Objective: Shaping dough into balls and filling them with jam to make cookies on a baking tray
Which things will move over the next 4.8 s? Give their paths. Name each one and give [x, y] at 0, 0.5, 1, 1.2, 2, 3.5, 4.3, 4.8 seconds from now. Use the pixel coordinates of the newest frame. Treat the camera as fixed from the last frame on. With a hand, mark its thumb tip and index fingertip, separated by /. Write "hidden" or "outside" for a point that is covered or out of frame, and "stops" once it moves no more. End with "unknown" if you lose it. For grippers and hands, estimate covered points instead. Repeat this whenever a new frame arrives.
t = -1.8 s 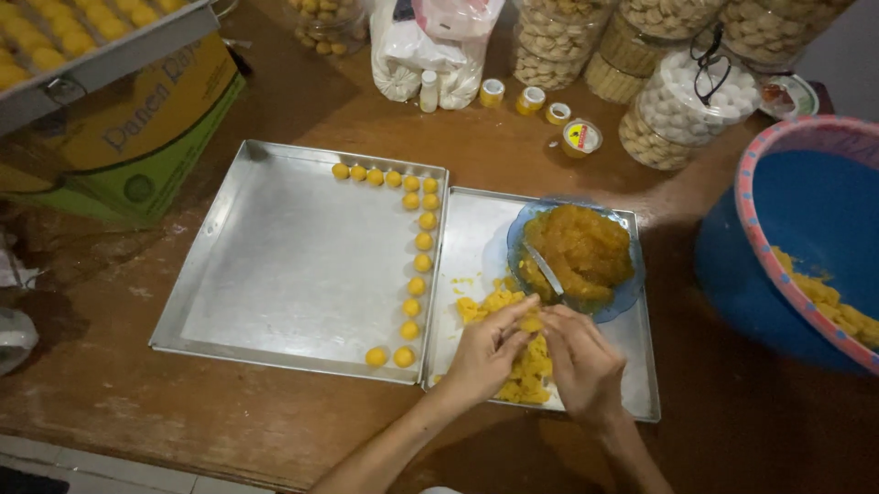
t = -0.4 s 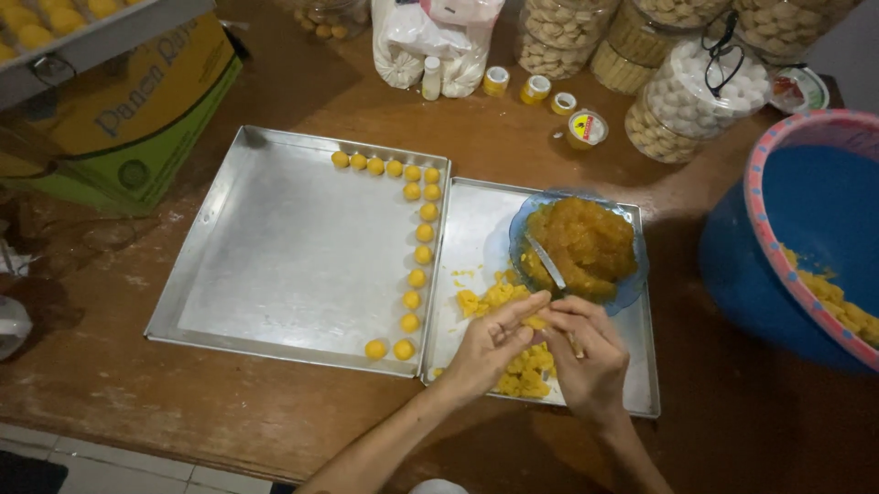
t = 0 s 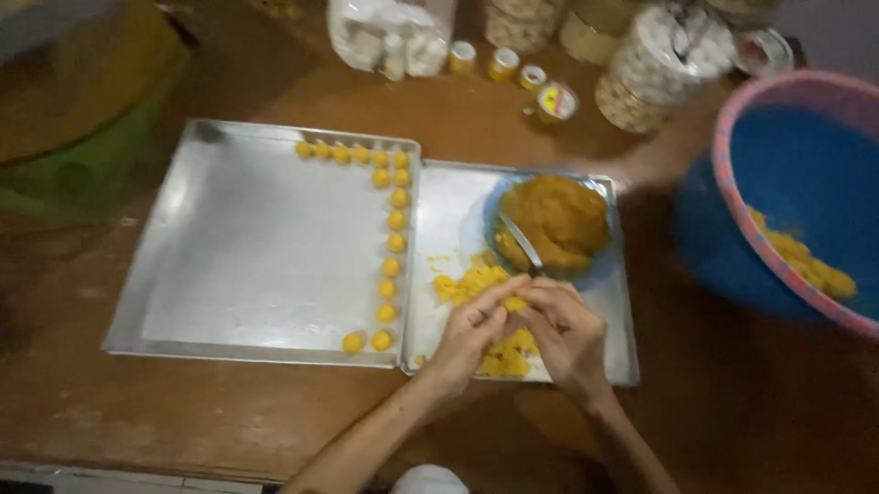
yellow dough ball: [514, 303] [524, 302] [507, 298] [506, 298] [496, 291] [488, 285] stops
black-handled knife: [533, 261] [533, 261] [543, 265] [542, 265] [593, 269] [581, 290] [551, 294] [551, 252]
left hand: [506, 307]/[519, 277] [508, 310]/[517, 270] [496, 297]/[508, 274] [492, 299]/[504, 279] [482, 295]/[492, 276] [476, 293]/[485, 270] stops
right hand: [522, 308]/[521, 288] [525, 302]/[525, 290] [548, 291]/[548, 265] [547, 295]/[553, 266] [604, 270]/[594, 280] [602, 290]/[596, 296] [572, 305]/[562, 307] [562, 268]/[553, 261]

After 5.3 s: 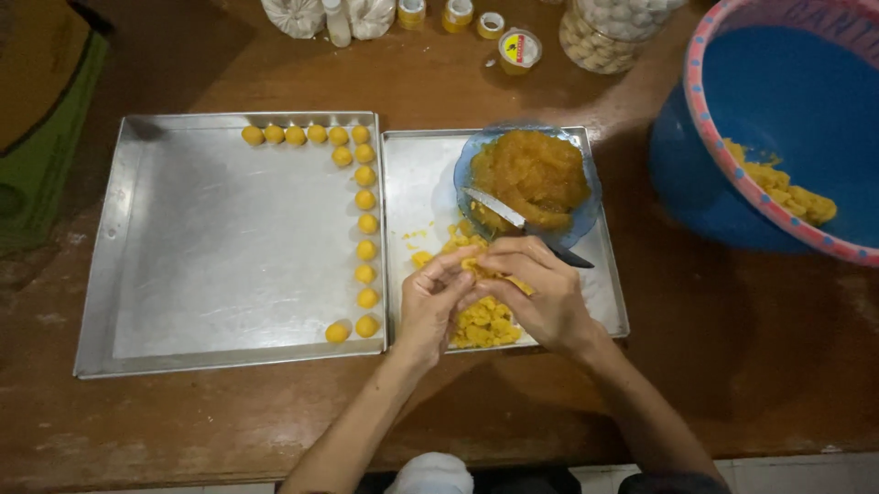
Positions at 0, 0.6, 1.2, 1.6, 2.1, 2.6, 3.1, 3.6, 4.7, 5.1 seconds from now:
yellow dough ball: [475, 266] [486, 276] [489, 279] [486, 284] [487, 285] [486, 283] [489, 288] stops
left hand: [473, 271]/[473, 247] [489, 280]/[492, 246] [485, 289]/[495, 270] [487, 290]/[496, 275] [491, 289]/[504, 271] [480, 279]/[506, 267] [483, 283]/[500, 268] [485, 281]/[495, 267] [483, 286]/[494, 274] [489, 291]/[500, 277]
right hand: [476, 282]/[476, 256] [496, 284]/[490, 273] [489, 299]/[485, 284] [485, 306]/[483, 287] [485, 302]/[485, 277] [488, 295]/[484, 268] [483, 303]/[487, 277] [483, 302]/[482, 276] [492, 313]/[484, 274] [485, 314]/[482, 278]

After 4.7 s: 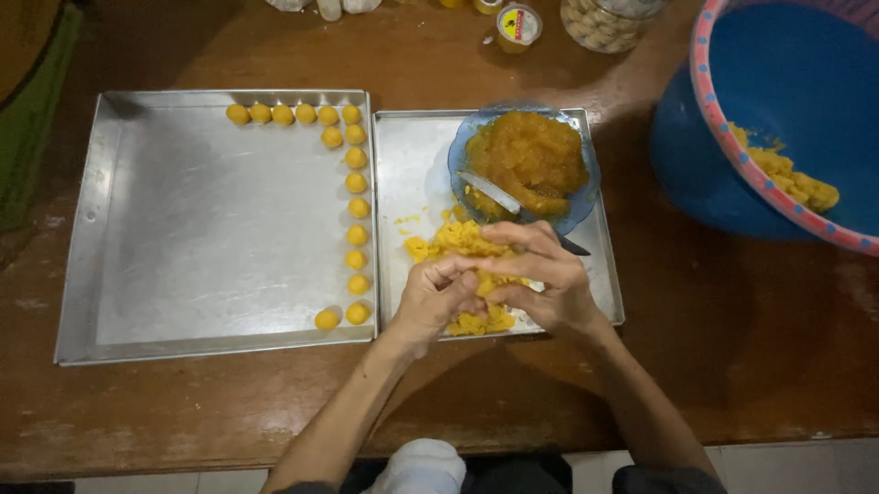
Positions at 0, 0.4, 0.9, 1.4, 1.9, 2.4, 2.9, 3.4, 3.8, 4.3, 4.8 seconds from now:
yellow dough ball: [485, 281] [485, 280] [478, 276] [447, 292] [431, 277] [442, 290] [476, 279] [480, 285] [482, 279] [479, 276] [479, 283]
left hand: [477, 274]/[490, 262] [484, 279]/[495, 265] [471, 259]/[493, 256] [399, 231]/[466, 208] [376, 214]/[452, 188] [388, 225]/[458, 201] [455, 254]/[484, 239] [470, 268]/[493, 261] stops
right hand: [486, 303]/[479, 262] [479, 303]/[476, 266] [465, 299]/[466, 255] [427, 395]/[399, 314] [452, 373]/[429, 289] [457, 361]/[437, 300] [464, 303]/[466, 259] [469, 307]/[470, 265] [468, 298]/[471, 260] stops

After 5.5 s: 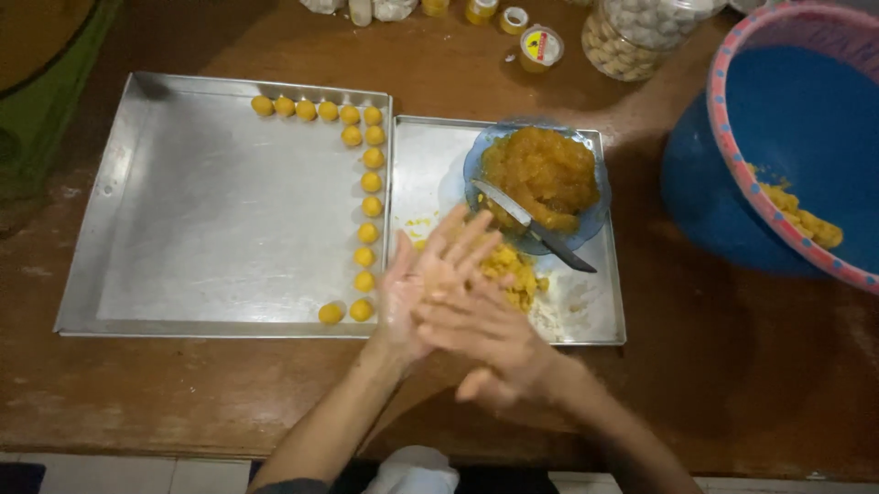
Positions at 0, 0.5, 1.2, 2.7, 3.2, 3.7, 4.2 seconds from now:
yellow dough ball: [441, 296] [445, 297] [477, 290] [461, 267] [463, 268] [471, 275] [485, 281]
left hand: [399, 230]/[466, 208] [386, 229]/[458, 205] [453, 256]/[487, 246] [457, 262]/[476, 242] [454, 264]/[474, 246] [462, 271]/[475, 253] [485, 283]/[493, 254]
right hand: [452, 389]/[427, 324] [451, 376]/[435, 312] [467, 310]/[469, 272] [497, 279]/[497, 281] [498, 272]/[491, 278] [502, 274]/[496, 277] [505, 288]/[512, 274]

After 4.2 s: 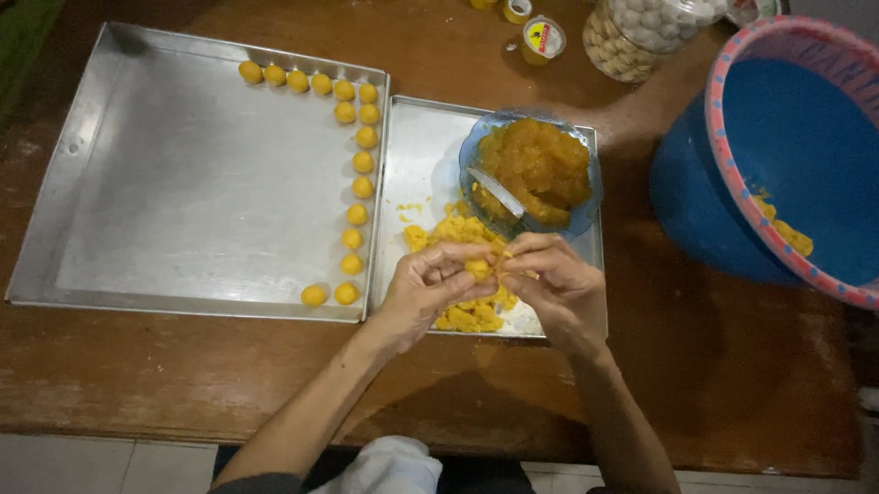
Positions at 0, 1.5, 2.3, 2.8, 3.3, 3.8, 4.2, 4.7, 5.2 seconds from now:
yellow dough ball: [478, 270] [459, 259] [463, 261] [453, 270] [479, 270] [487, 272] [487, 271] [453, 277] [448, 283]
left hand: [477, 273]/[487, 244] [401, 191]/[471, 176] [403, 189]/[484, 186] [405, 202]/[474, 192] [458, 243]/[491, 238] [477, 263]/[497, 251] [477, 261]/[503, 249] [400, 209]/[477, 203] [398, 214]/[473, 200]
right hand: [498, 279]/[506, 265] [455, 347]/[436, 264] [448, 342]/[431, 263] [475, 342]/[438, 280] [472, 289]/[480, 250] [474, 304]/[498, 244] [475, 299]/[493, 243] [438, 369]/[423, 287] [437, 372]/[419, 296]

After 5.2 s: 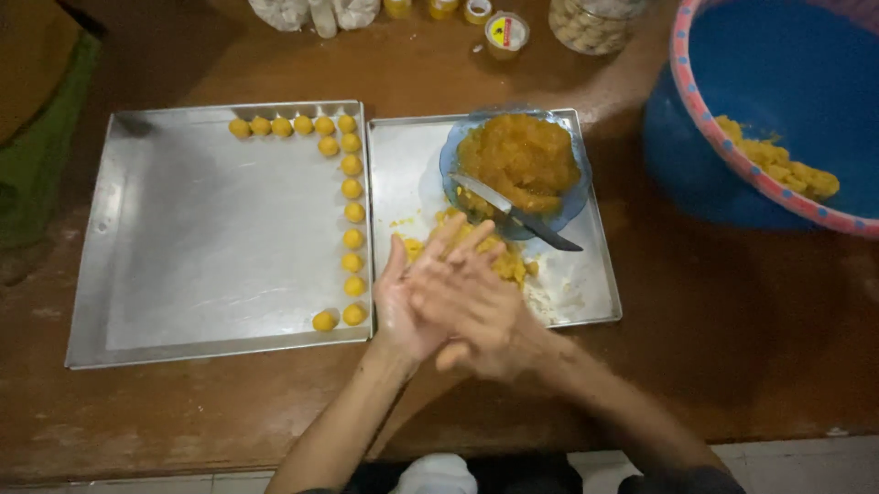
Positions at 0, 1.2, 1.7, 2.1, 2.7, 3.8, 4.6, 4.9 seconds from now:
yellow dough ball: [439, 292] [460, 294] [437, 298] [429, 304] [453, 292] [324, 174] stops
left hand: [383, 235]/[455, 208] [421, 248]/[479, 253] [387, 240]/[453, 218] [372, 237]/[434, 210] [439, 267]/[472, 264] [417, 279]/[449, 260] [401, 263]/[428, 246] [422, 244]/[437, 223]
right hand: [438, 381]/[413, 309] [450, 321]/[448, 278] [433, 383]/[412, 318] [470, 355]/[434, 310] [441, 311]/[443, 269] [336, 180]/[325, 175] [398, 195]/[394, 192] [483, 256]/[472, 242]

